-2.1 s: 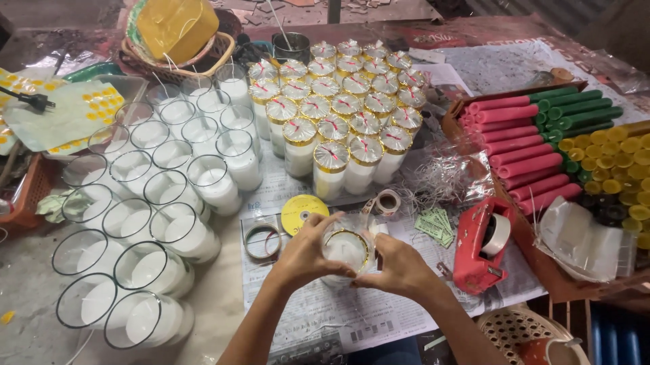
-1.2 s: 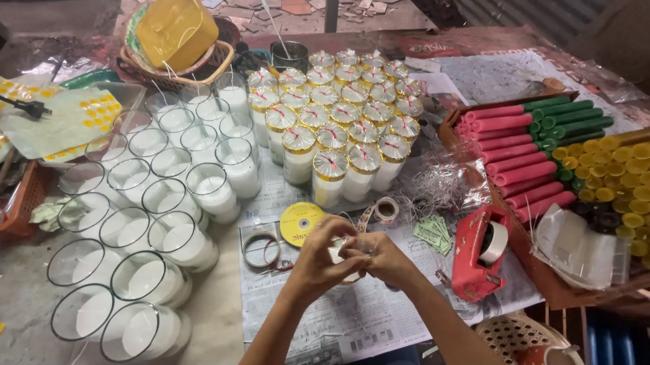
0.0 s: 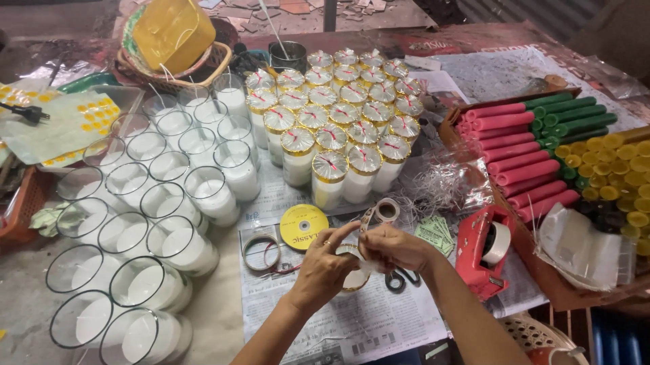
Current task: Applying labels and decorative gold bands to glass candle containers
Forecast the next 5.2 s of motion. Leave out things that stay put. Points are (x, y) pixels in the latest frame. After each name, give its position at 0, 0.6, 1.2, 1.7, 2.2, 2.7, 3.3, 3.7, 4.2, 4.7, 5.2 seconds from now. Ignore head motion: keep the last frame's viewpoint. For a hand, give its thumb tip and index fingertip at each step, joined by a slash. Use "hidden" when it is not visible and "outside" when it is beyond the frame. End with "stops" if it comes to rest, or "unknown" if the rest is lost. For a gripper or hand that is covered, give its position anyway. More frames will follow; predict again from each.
gold-banded glass candle in cellophane: (350, 271) (351, 272) (354, 273) (354, 270) (438, 323) (388, 340) (353, 275) (353, 275) (356, 274) (345, 277) (350, 274)
left hand: (361, 260)/(351, 270) (360, 258)/(357, 264) (354, 257)/(349, 263) (353, 252)/(351, 262) (444, 308)/(460, 311) (390, 310)/(387, 329) (357, 260)/(356, 266) (352, 262)/(356, 263) (347, 257)/(348, 266) (343, 255)/(348, 257) (350, 252)/(339, 255)
right hand: (362, 237)/(371, 260) (374, 253)/(375, 256) (366, 254)/(359, 250) (371, 284)/(366, 277) (394, 309)/(403, 296) (384, 297)/(372, 277) (363, 250)/(362, 257) (369, 243)/(370, 251) (375, 285)/(371, 288) (370, 288)/(359, 292) (361, 300)/(352, 304)

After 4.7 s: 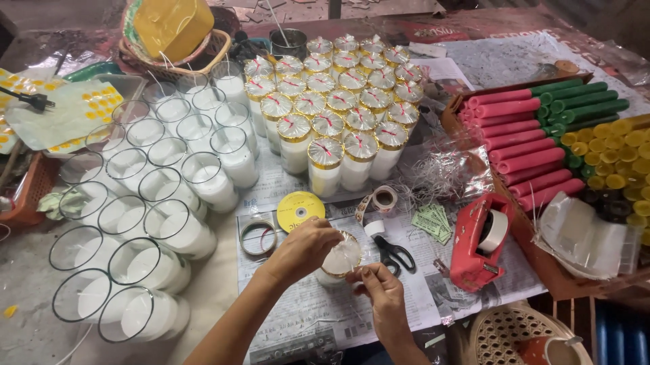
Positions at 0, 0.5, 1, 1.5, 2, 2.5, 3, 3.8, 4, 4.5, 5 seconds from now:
left hand: (339, 239)/(343, 242) (347, 237)/(335, 240) (326, 241)/(320, 249) (326, 241)/(329, 240) (328, 237)/(326, 236) (327, 238)/(327, 241) (322, 237)/(322, 239) (317, 268)/(313, 275) (315, 242)/(310, 247) (314, 247)/(309, 253) (322, 272)/(324, 277)
right hand: (364, 272)/(353, 276) (354, 283)/(345, 286) (326, 280)/(324, 288) (310, 241)/(317, 238) (329, 225)/(330, 230) (332, 219)/(331, 219) (334, 227)/(339, 228) (372, 227)/(373, 229) (359, 216)/(360, 220) (352, 221)/(354, 223) (373, 226)/(373, 228)

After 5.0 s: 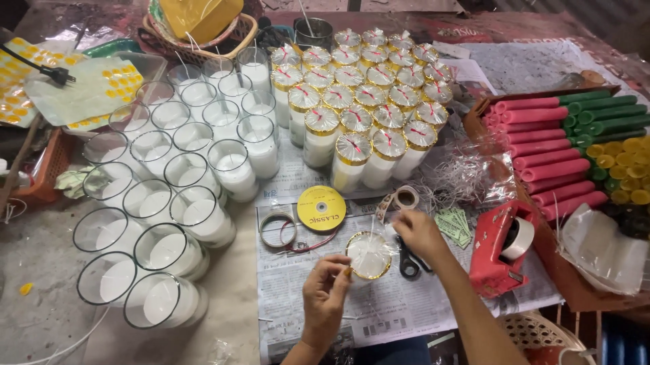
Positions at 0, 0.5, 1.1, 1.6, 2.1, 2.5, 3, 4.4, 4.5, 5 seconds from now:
black-handled scissors: (408, 261) (406, 260) (408, 317) (388, 284) (422, 256) (405, 254) (409, 242) stops
thin red ribbon: (308, 247) (308, 247) (308, 247) (308, 247) (308, 247) (310, 245) (318, 256) (379, 264) (377, 264) (395, 241)
left hand: (348, 271)/(350, 276) (367, 224)/(364, 227) (350, 245)/(350, 250) (355, 257)/(351, 263) (275, 267)/(269, 266) (296, 252)/(298, 251) (314, 268)/(314, 268) (369, 286)/(372, 267) (372, 275)/(372, 269) (366, 252)/(375, 243)
right hand: (394, 226)/(393, 228) (408, 270)/(410, 261) (414, 345)/(386, 324) (393, 304)/(364, 294) (420, 280)/(427, 259) (408, 270)/(411, 247) (333, 286)/(321, 278) (381, 277)/(373, 272) (383, 274)/(379, 273) (395, 254)/(391, 253)

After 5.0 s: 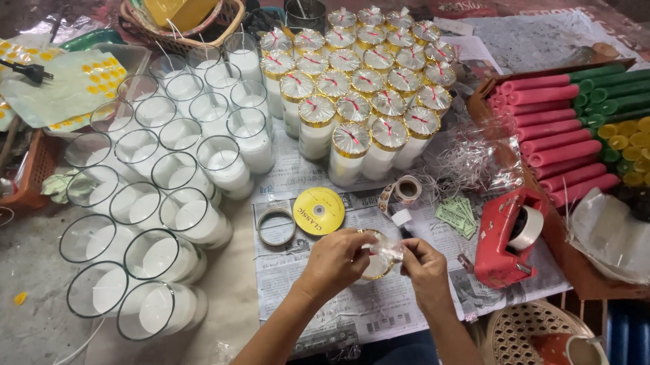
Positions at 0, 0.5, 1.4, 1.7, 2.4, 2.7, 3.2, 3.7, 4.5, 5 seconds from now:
black-handled scissors: (406, 235) (406, 235) (406, 235) (406, 235) (406, 235) (406, 235) (406, 235) (410, 255) (406, 302) (374, 279)
thin red ribbon: (396, 246) (383, 240) (360, 228) (366, 236) (367, 236) (369, 230) (364, 223) (369, 239) (365, 240) (364, 241)
left hand: (366, 251)/(376, 240) (367, 247)/(369, 246) (362, 234)/(359, 239) (368, 243)/(366, 246) (366, 247)/(370, 236) (369, 243)/(367, 245) (368, 248)/(363, 261) (374, 288)/(379, 222) (358, 234)/(357, 233) (352, 233)/(345, 242)
right hand: (397, 249)/(393, 248) (369, 234)/(371, 240) (366, 234)/(369, 243) (369, 238)/(371, 237) (370, 242)/(370, 239) (373, 239)/(369, 238) (376, 225)/(372, 226) (409, 244)/(410, 238) (426, 320)/(391, 289) (386, 288)/(363, 277)

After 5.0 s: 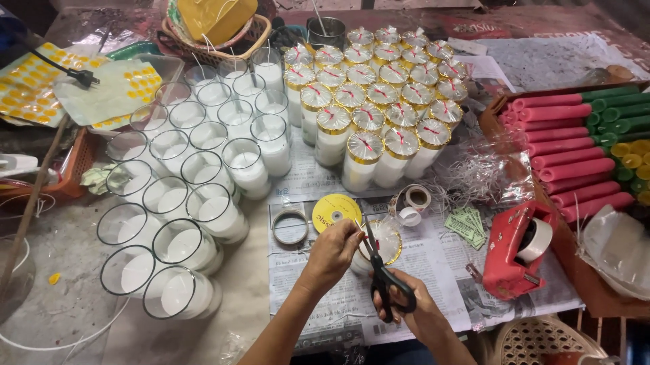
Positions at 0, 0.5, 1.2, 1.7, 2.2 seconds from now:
black-handled scissors: (381, 271) (426, 276) (415, 250) (431, 242) (407, 259)
left hand: (361, 233)/(355, 243) (371, 241)/(365, 208) (388, 227)/(385, 226) (390, 248)/(390, 252) (344, 279)/(339, 246)
right hand: (392, 287)/(370, 277) (439, 306)/(409, 275) (426, 274)/(418, 239) (445, 269)/(432, 246) (388, 280)/(403, 229)

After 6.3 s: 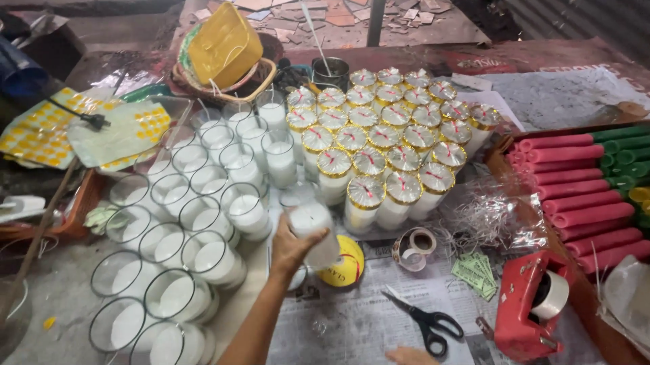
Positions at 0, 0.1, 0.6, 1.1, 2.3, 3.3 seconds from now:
plain white glass candle: (311, 227) (329, 256) (361, 296) (360, 296) (355, 286) (353, 286)
left hand: (327, 230)/(299, 209) (341, 263)/(318, 237) (377, 315)/(355, 281) (378, 313)/(356, 283) (344, 316)/(335, 274) (331, 327)/(328, 306)
right hand: outside/(389, 347) (398, 350)/(389, 333) (373, 305)/(381, 272) (370, 297)/(378, 271) (381, 328)/(380, 323) (490, 331)/(484, 320)

